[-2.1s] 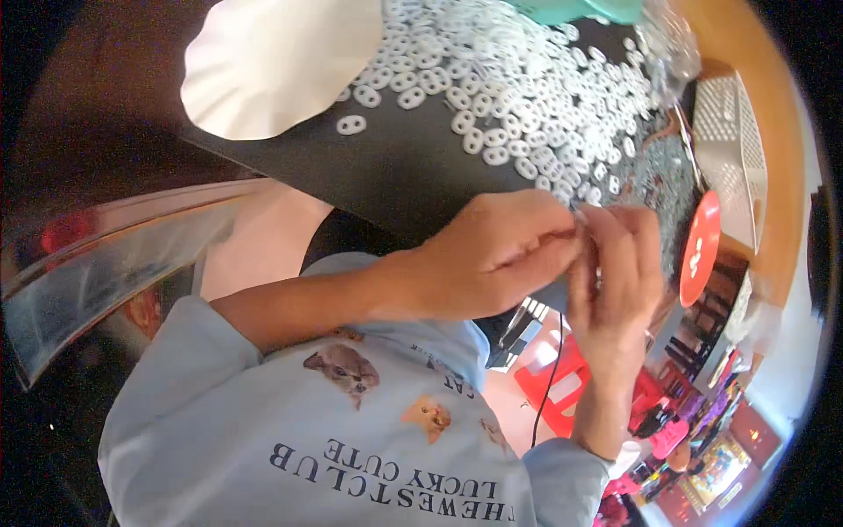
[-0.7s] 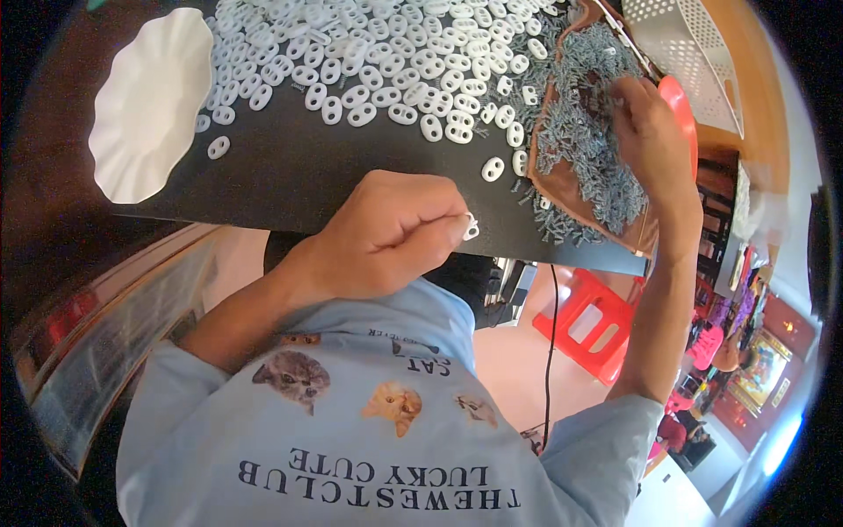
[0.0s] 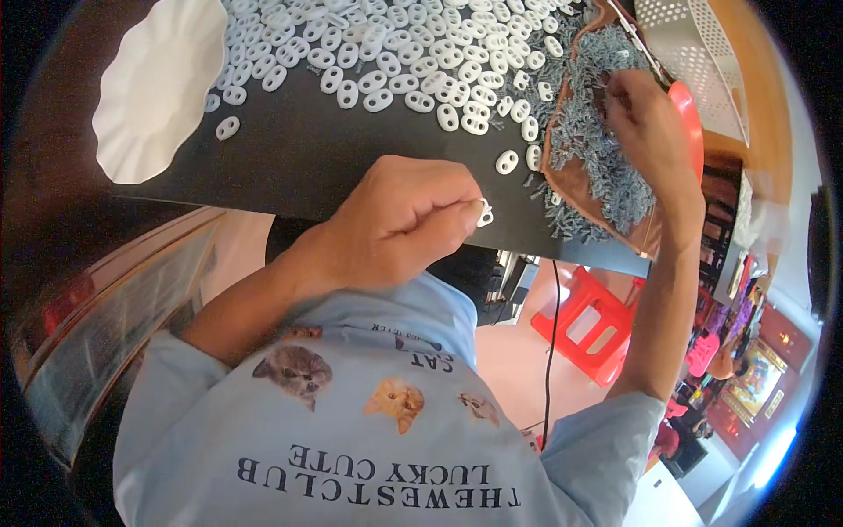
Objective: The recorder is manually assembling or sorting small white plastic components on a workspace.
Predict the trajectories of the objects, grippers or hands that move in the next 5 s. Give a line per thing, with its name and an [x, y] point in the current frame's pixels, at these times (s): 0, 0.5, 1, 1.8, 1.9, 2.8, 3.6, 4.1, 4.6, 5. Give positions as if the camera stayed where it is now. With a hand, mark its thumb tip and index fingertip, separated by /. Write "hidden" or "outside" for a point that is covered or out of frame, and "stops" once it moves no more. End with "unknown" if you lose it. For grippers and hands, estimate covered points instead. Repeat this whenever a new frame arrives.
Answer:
white plastic cord-lock insert: [483, 212] [489, 186] [493, 186] [488, 193] [488, 194] [484, 195] [446, 187] [444, 191] [451, 205] [445, 179]
small metal spring: hidden hidden hidden hidden hidden hidden [458, 177] [455, 180] [467, 198] [460, 187]
white oval two-hole shell: hidden hidden hidden hidden hidden hidden [475, 123] [472, 129] [473, 114] [453, 154]
left hand: [469, 219]/[458, 223] [470, 184]/[466, 210] [477, 184]/[475, 206] [476, 196]/[469, 210] [474, 195]/[470, 208] [469, 192]/[462, 210] [434, 189]/[426, 206] [429, 193]/[423, 205] [437, 210]/[434, 214] [425, 191]/[433, 198]
right hand: [617, 102]/[618, 90] [585, 141]/[592, 137] [524, 160]/[517, 168] [502, 171]/[503, 187] [498, 170]/[498, 187] [497, 185]/[489, 190] [505, 102]/[494, 86] [491, 139]/[488, 115] [474, 133]/[472, 110] [457, 165]/[451, 161]

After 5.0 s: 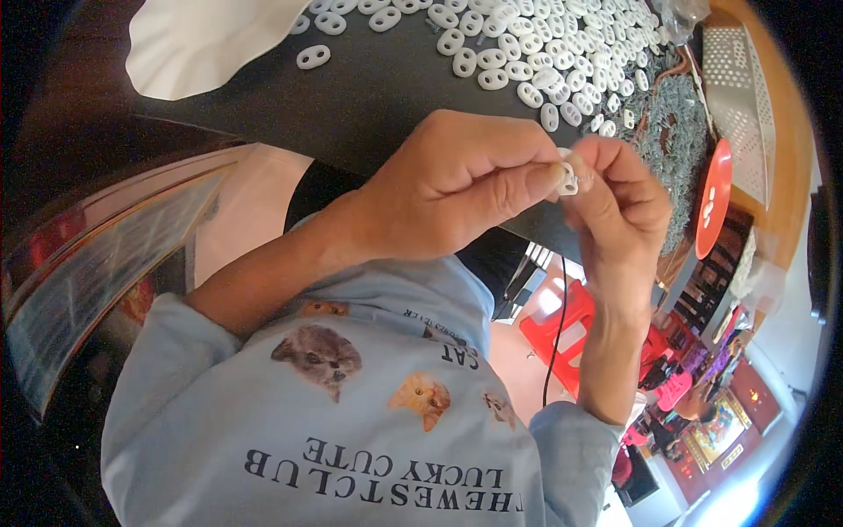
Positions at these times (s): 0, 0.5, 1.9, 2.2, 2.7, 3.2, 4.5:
white oval two-hole shell: [568, 157] [585, 172] [574, 170] [572, 168] [559, 208] [562, 207] hidden
left hand: [552, 187]/[541, 194] [538, 185]/[533, 199] [549, 181]/[534, 206] [553, 175]/[541, 201] [558, 189]/[537, 209] [554, 194]/[533, 208] [539, 200]/[512, 210]
right hand: [572, 169]/[561, 163] [601, 174]/[584, 164] [589, 169]/[577, 187] [561, 178]/[568, 182] [541, 215]/[563, 187] [545, 213]/[563, 182] [518, 219]/[544, 197]

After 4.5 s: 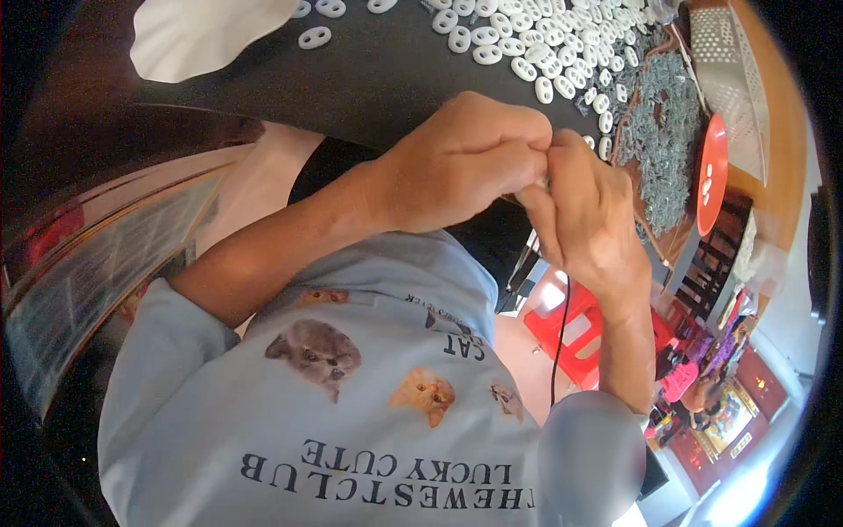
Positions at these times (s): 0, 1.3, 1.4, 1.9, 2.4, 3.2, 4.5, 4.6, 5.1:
white plastic cord-lock insert: hidden hidden hidden hidden hidden hidden [580, 39] [583, 83] [581, 173]
left hand: [540, 165]/[513, 178] [542, 181]/[504, 185] [543, 187]/[507, 188] [549, 196]/[503, 187] [554, 201]/[512, 191] [555, 199]/[513, 189] [551, 131]/[539, 135] [546, 100]/[538, 114] [576, 181]/[564, 191]
right hand: [520, 189]/[544, 167] [633, 114]/[632, 99] [595, 92]/[590, 62] [537, 49]/[510, 14] [538, 26]/outside outside [579, 57]/[602, 69] [589, 100]/[606, 107] [592, 155]/[596, 154]

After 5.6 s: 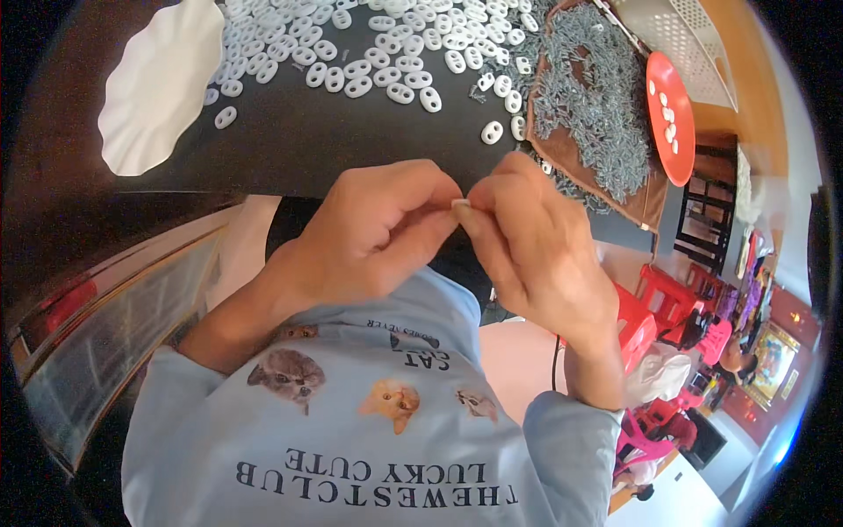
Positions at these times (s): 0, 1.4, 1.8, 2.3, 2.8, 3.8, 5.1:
white plastic cord-lock insert: [460, 203] [477, 183] [477, 182] [475, 179] [486, 167] [481, 169] [460, 136]
left hand: [448, 214]/[448, 213] [468, 181]/[460, 194] [469, 182]/[461, 192] [466, 179]/[461, 190] [478, 166]/[483, 180] [481, 166]/[479, 182] [449, 136]/[447, 154]
right hand: [474, 218]/[485, 209] [623, 120]/[614, 99] [601, 125]/[602, 114] [601, 120]/[605, 113] [514, 169]/[528, 175] [489, 153]/[502, 168] [463, 57]/[481, 50]

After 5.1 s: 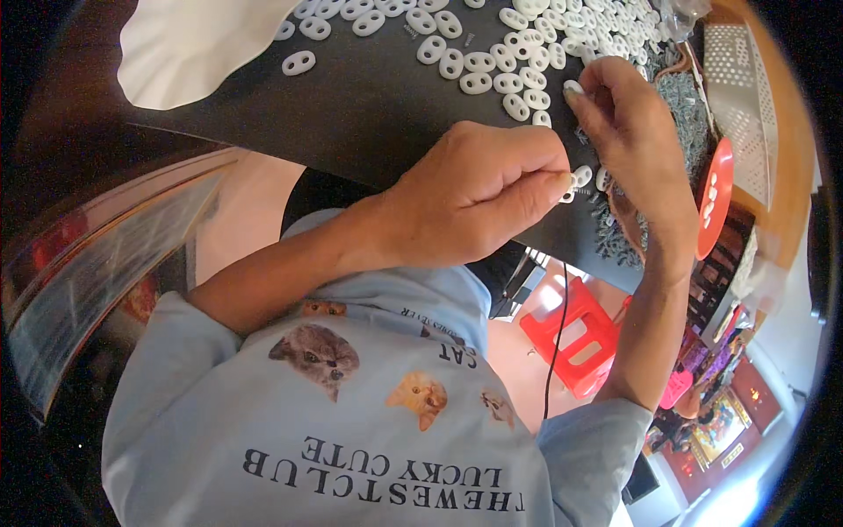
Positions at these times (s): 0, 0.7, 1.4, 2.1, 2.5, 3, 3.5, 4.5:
white oval two-hole shell: [573, 90] [588, 186] [582, 188] [569, 181] [572, 182] [562, 219] [567, 222] [553, 225]
left hand: [560, 189]/[546, 199] [554, 185]/[545, 204] [556, 189]/[543, 209] [560, 183]/[545, 204] [556, 176]/[547, 204] [565, 195]/[552, 210] [566, 207]/[557, 215] [545, 210]/[517, 219]
right hand: [579, 92]/[593, 90] [600, 184]/[592, 192] [593, 186]/[583, 196] [580, 177]/[569, 190] [541, 194]/[568, 179] [547, 228]/[569, 201] [551, 232]/[577, 205] [519, 224]/[554, 217]

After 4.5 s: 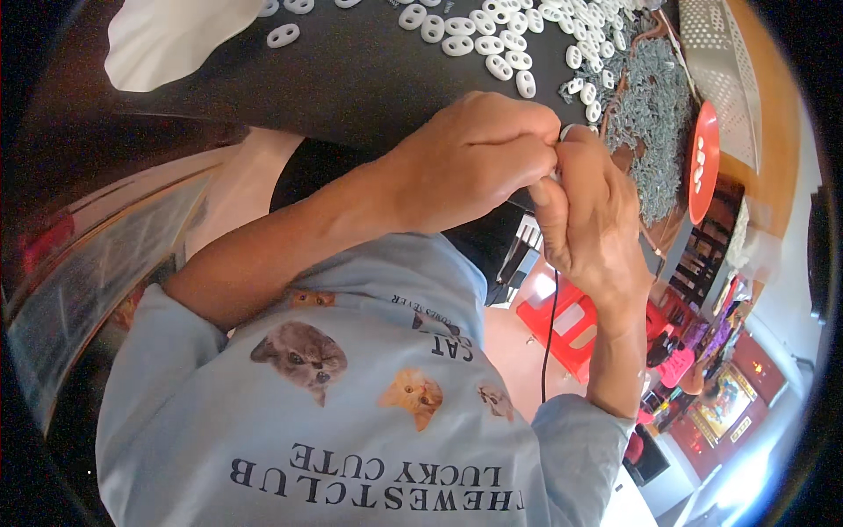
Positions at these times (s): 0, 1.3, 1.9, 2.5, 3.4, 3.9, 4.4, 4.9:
left hand: [546, 155]/[518, 170] [557, 158]/[530, 179] [561, 182]/[528, 181] [555, 186]/[522, 183] [553, 194]/[521, 190] stops
right hand: [520, 177]/[554, 167] [582, 174]/[572, 183] [713, 149]/[704, 158] [563, 1]/outside outside outside outside outside

